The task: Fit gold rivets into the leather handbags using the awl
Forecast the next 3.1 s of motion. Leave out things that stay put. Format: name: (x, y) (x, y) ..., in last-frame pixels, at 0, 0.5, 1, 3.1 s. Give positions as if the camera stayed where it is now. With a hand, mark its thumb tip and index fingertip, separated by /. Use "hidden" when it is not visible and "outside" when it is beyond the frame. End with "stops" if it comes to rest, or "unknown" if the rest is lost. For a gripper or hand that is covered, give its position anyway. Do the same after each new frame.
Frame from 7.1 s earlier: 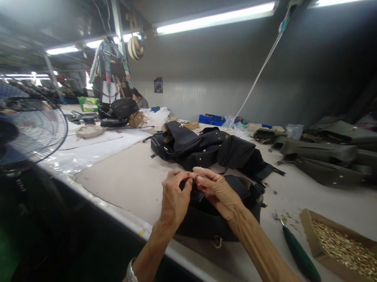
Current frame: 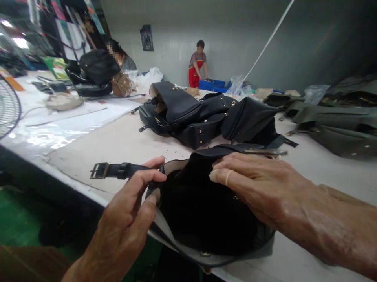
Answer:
black leather handbag with gold clasp: (212, 205) (218, 219) (226, 208) (225, 213)
left hand: (154, 192)/(162, 179) (156, 221)/(182, 198) (156, 215)/(181, 192) (160, 185)/(169, 179)

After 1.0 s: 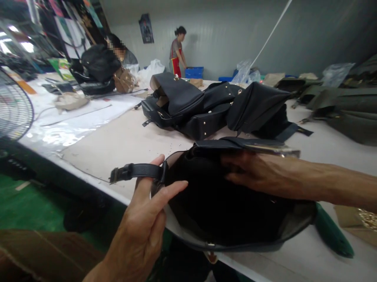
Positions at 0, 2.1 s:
left hand: (162, 204)/(185, 182) (164, 175)/(173, 170)

